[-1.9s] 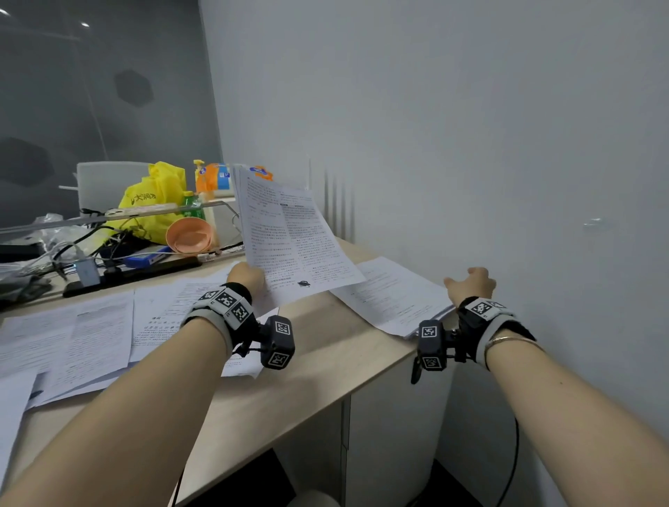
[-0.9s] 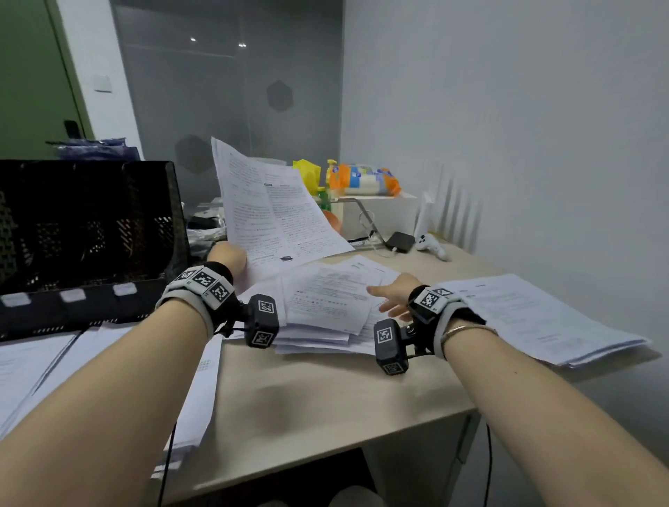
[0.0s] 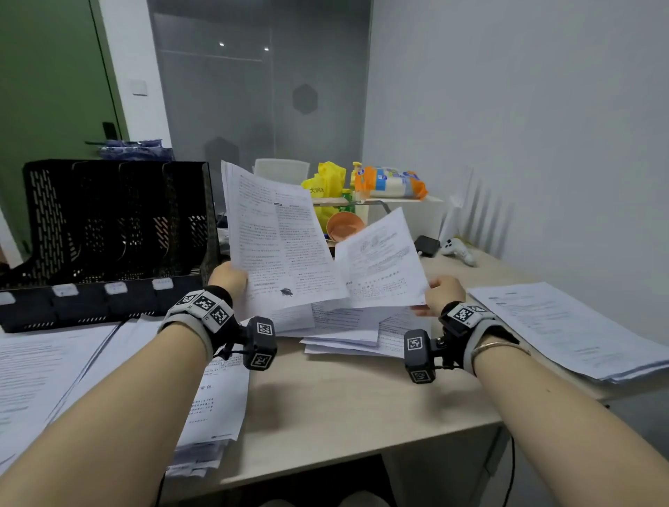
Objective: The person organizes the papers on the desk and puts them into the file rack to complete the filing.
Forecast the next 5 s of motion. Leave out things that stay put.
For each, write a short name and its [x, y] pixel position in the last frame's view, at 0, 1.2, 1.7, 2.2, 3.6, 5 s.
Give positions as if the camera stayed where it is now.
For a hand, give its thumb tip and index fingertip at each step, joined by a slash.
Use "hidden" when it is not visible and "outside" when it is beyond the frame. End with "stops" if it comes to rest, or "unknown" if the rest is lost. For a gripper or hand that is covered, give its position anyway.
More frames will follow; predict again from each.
bundle of two-column printed papers: [277, 240] [327, 363] [327, 363] [327, 363] [327, 363] hidden
printed sheet with large characters: [379, 261] [362, 220] [236, 254] [164, 343] [152, 377] [152, 377]
left hand: [242, 274]/[244, 273] [280, 273]/[270, 259] [170, 315]/[181, 284] [65, 384]/[98, 352] [288, 331]/[276, 334] unknown
right hand: [427, 294]/[421, 295] [421, 275]/[414, 271] [315, 299]/[311, 289] [239, 363]/[237, 354] [373, 321]/[379, 317] [370, 332]/[389, 331]

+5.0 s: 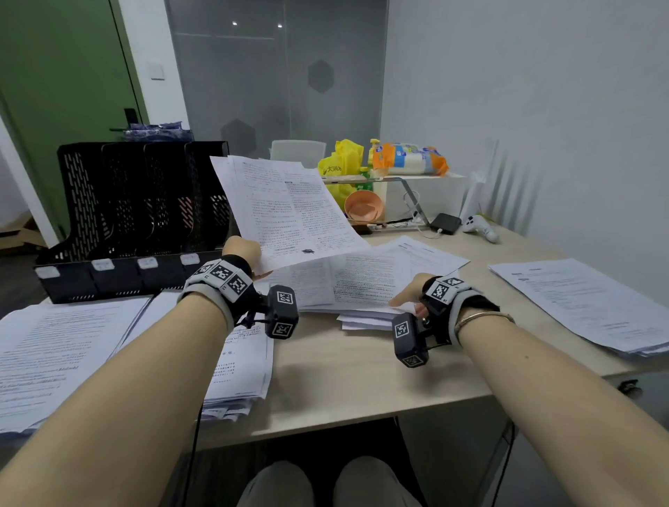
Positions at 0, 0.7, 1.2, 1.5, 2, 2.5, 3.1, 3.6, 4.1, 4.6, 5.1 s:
bundle of two-column printed papers: hidden hidden [296, 244] [330, 264] [386, 295] stops
sheet with dense paragraphs: [371, 277] [417, 238] [445, 190] [452, 185] [403, 213] [341, 214] [202, 217] [52, 285] outside [145, 317] [145, 317]
right hand: [391, 305]/[409, 304] [479, 267]/[469, 269] [495, 245]/[484, 234] [494, 248]/[487, 235] [459, 265]/[450, 253] [407, 262]/[392, 248] [281, 262]/[269, 248] [148, 305]/[147, 292] [55, 374]/[64, 361] [61, 342]/[84, 339] [239, 259]/[237, 260]

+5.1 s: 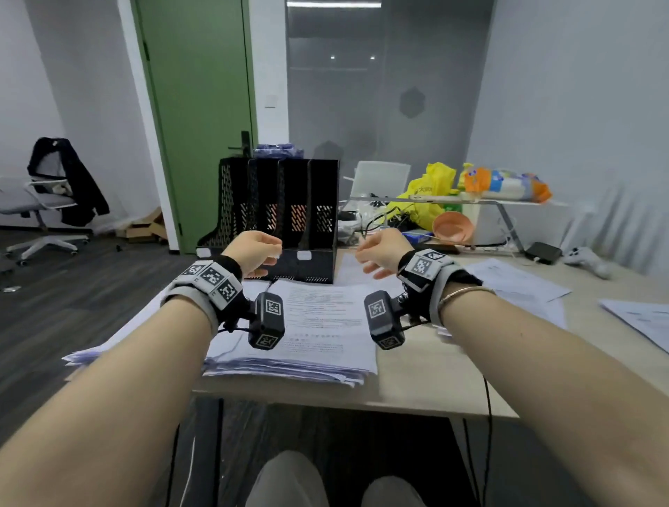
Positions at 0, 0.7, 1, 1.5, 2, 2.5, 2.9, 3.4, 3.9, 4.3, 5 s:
bundle of two-column printed papers: [517, 298] [517, 298] [517, 298] [517, 298] [517, 298] [517, 298] [553, 310] [553, 258] [465, 219] [383, 216] [357, 222]
two-column printed sheet: [361, 272] [361, 272] [385, 272] [455, 214] [527, 259] [535, 312] [532, 311] [540, 250] [457, 209] [379, 213] [355, 220]
left hand: [280, 246]/[283, 244] [356, 275]/[353, 278] [353, 282]/[349, 287] [391, 241]/[391, 249] [467, 286]/[463, 278] [463, 314]/[446, 309] [468, 322]/[459, 316] [476, 283]/[462, 301] [417, 261]/[416, 260] [351, 250]/[351, 250] [326, 257]/[328, 253]
right hand: [358, 258]/[357, 258] [409, 307]/[425, 298] [421, 297]/[423, 299] [510, 252]/[511, 246] [591, 299]/[592, 294] [611, 364]/[621, 362] [589, 358]/[613, 362] [603, 306]/[593, 299] [517, 265]/[514, 257] [455, 292]/[458, 296] [480, 295]/[487, 303]

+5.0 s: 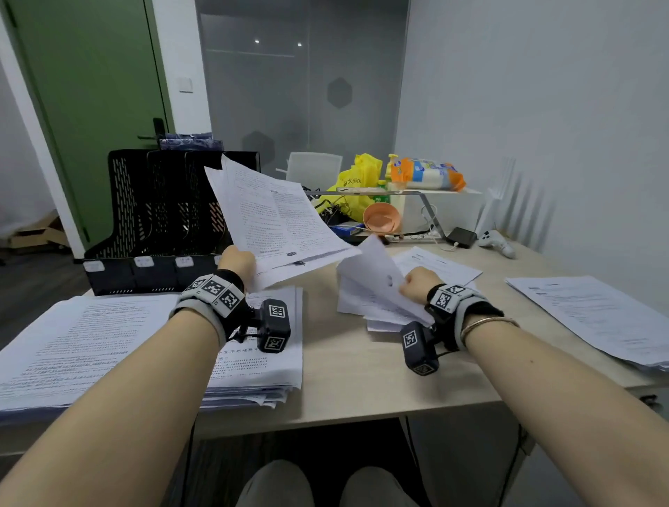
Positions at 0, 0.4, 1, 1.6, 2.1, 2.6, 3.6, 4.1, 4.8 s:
bundle of two-column printed papers: [274, 222] [298, 225] [349, 231] [370, 293] [352, 258] [320, 225] [302, 216] [294, 204] [305, 218]
two-column printed sheet: [276, 217] [298, 220] hidden hidden hidden hidden hidden hidden hidden
two-column printed sheet: [376, 277] [421, 217] [354, 228] [366, 291] [352, 259] [319, 226] [305, 217] [297, 205] [307, 220]
two-column printed sheet: hidden hidden hidden hidden [413, 326] [413, 326] [390, 313] [411, 263] [429, 206]
left hand: [246, 261]/[250, 255] [263, 259]/[261, 255] [325, 260]/[338, 256] [338, 289]/[330, 301] [298, 279]/[297, 279] [295, 267]/[290, 264] [275, 260]/[271, 257] [268, 256]/[264, 247] [274, 254]/[277, 245]
right hand: [404, 286]/[410, 295] [462, 222]/[460, 233] [402, 271]/[379, 270] [391, 324]/[376, 316] [436, 340]/[439, 312] [471, 299]/[471, 293] [405, 324]/[400, 321] [456, 237]/[450, 237] [491, 177]/[484, 170]

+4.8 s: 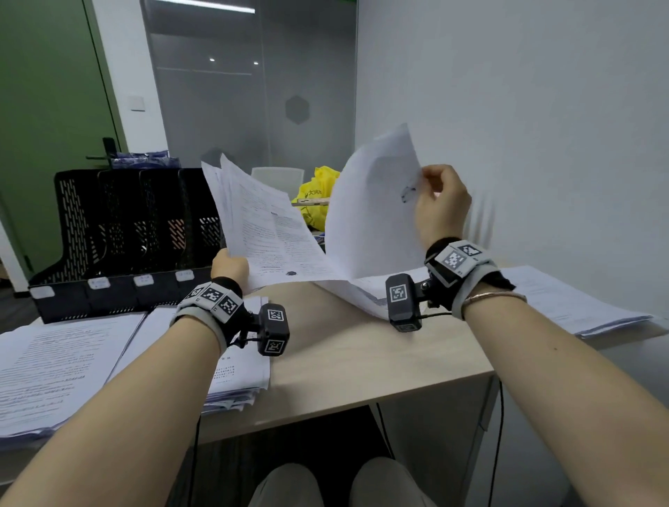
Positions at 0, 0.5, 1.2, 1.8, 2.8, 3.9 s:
bundle of two-column printed papers: [263, 228] [278, 233] [299, 210] [292, 210] [314, 252] [376, 292]
two-column printed sheet: [374, 209] [303, 227] [297, 218] [292, 216] [314, 255] [375, 294]
printed form sheet with heading: [390, 271] [390, 271] [390, 271] [390, 271] [404, 245] [399, 211]
left hand: [237, 265]/[239, 257] [254, 262]/[254, 254] [277, 256]/[277, 243] [269, 252]/[273, 242] [271, 279]/[278, 281] [318, 278]/[304, 281]
right hand: [426, 181]/[419, 176] [337, 225]/[333, 224] [337, 260]/[315, 253] [378, 297]/[373, 293] [442, 223]/[452, 241] [471, 218]/[468, 209]

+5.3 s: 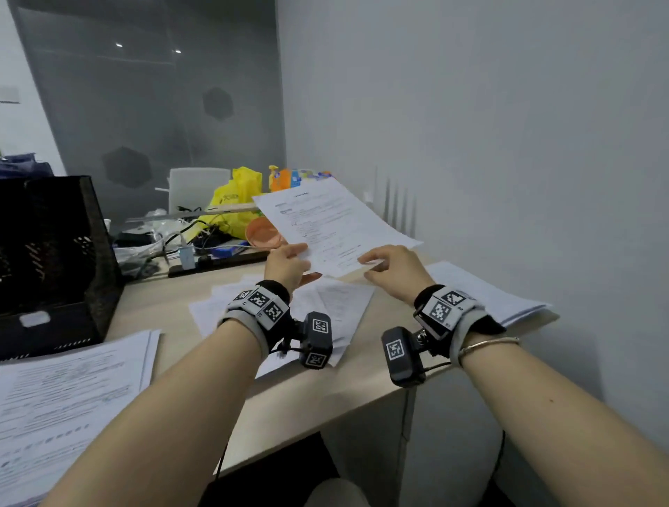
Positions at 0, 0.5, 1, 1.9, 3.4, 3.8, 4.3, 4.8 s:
printed form sheet with heading: [332, 225] [442, 251] [451, 288] stops
sheet with dense paragraphs: [350, 303] [350, 303] [350, 303] [350, 303] [358, 220] [302, 249] [158, 248] outside
left hand: [306, 269]/[307, 249] [404, 267]/[396, 256] [391, 282]/[389, 279] [276, 308]/[264, 308] [304, 264]/[301, 270] [254, 285]/[260, 275] [115, 303]/[132, 284] outside
right hand: [369, 272]/[358, 261] [467, 269]/[463, 267] [512, 308]/[484, 302] [357, 315]/[366, 317] [412, 232]/[410, 232] [356, 257]/[362, 248] [256, 279]/[251, 259] [124, 306]/[121, 277]

